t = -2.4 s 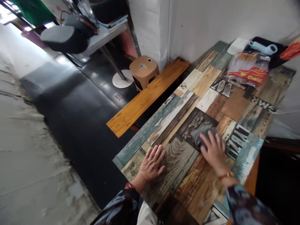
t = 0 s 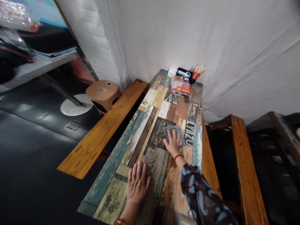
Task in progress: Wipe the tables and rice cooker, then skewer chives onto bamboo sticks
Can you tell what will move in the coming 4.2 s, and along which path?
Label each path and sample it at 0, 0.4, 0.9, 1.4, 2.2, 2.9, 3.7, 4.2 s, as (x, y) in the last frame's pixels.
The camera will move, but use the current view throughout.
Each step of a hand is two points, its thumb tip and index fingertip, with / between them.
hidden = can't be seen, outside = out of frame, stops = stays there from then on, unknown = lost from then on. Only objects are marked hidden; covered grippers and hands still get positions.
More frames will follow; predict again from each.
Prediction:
gray cleaning cloth: (174, 136) (169, 172) (188, 114) (187, 162) (141, 108) (144, 125) (158, 149) (190, 187)
left hand: (147, 177)/(146, 165) (147, 176)/(144, 163) (148, 176)/(145, 162) (148, 181)/(144, 167) (153, 171)/(144, 164) (157, 171)/(146, 166) outside (178, 206)/(169, 204)
right hand: (165, 140)/(167, 131) (172, 184)/(163, 176) (183, 117)/(182, 111) (191, 171)/(184, 168) (139, 113)/(135, 111) (148, 131)/(141, 129) (164, 158)/(154, 151) (203, 186)/(198, 194)

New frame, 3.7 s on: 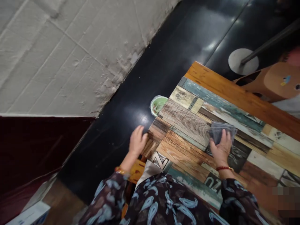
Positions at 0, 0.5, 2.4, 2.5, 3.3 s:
gray cleaning cloth: (222, 134) (198, 169) outside outside outside
red-printed clear bag of plastic cups: outside outside (292, 185) (292, 195) (295, 199)
left hand: (147, 135)/(146, 128) (182, 140)/(180, 132) outside/(289, 162) outside/(291, 170) (282, 151)/(283, 139)
right hand: (209, 137)/(220, 128) (179, 169)/(174, 161) outside outside outside

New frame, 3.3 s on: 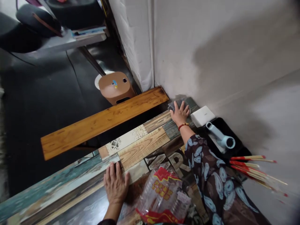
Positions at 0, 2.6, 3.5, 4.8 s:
gray cleaning cloth: (179, 108) outside outside (199, 211)
red-printed clear bag of plastic cups: (163, 197) outside outside outside
black caddy with chopsticks and blue handheld fan: (224, 141) (223, 144) (155, 162) (150, 164)
left hand: (126, 172)/(118, 162) outside/(84, 212) outside/(111, 203) (136, 192)/(128, 179)
right hand: (173, 110)/(176, 102) (228, 171)/(226, 167) (183, 190)/(177, 175) outside/(165, 207)

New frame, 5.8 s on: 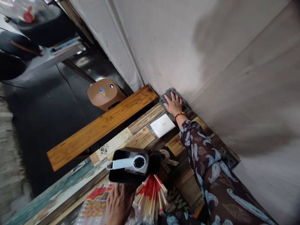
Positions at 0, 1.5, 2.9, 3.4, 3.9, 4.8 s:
gray cleaning cloth: (172, 99) (191, 177) outside outside (183, 195) (173, 167)
red-printed clear bag of plastic cups: (103, 206) (98, 215) (98, 215) (98, 215) (98, 215) hidden
black caddy with chopsticks and blue handheld fan: (134, 166) (134, 166) (135, 169) (173, 161) (212, 152) (214, 149)
small flat white box: (162, 126) (162, 126) (162, 126) (162, 126) (162, 126) (181, 116)
left hand: (128, 198)/(125, 184) (115, 207)/(114, 194) (140, 184)/(139, 181) unknown
right hand: (165, 104)/(165, 96) (183, 153)/(188, 142) outside/(146, 223) (164, 217)/(159, 205) (171, 184)/(165, 172) (170, 180)/(166, 165)

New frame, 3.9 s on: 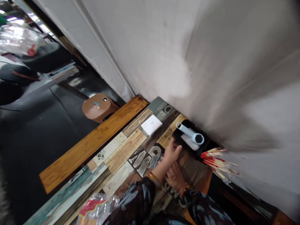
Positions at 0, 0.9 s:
gray cleaning cloth: (171, 175) (160, 160)
small flat white box: (151, 125) (166, 115)
left hand: (182, 145)/(176, 137) (162, 122)/(154, 114)
right hand: (165, 176)/(159, 166) (164, 172)/(159, 158)

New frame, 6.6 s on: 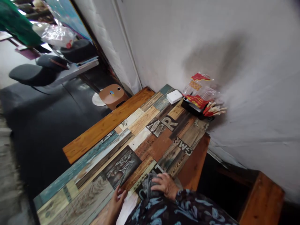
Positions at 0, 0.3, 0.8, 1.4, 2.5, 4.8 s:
gray cleaning cloth: (151, 186) (194, 138) (141, 187) (143, 117) (84, 212) outside
left hand: (126, 189)/(123, 186) (125, 192)/(123, 187) (116, 188)/(111, 185) (116, 186)/(107, 183) outside unknown
right hand: (161, 189)/(152, 188) (195, 142)/(192, 132) (149, 177)/(138, 181) (145, 122)/(147, 114) (103, 205)/(97, 196) outside

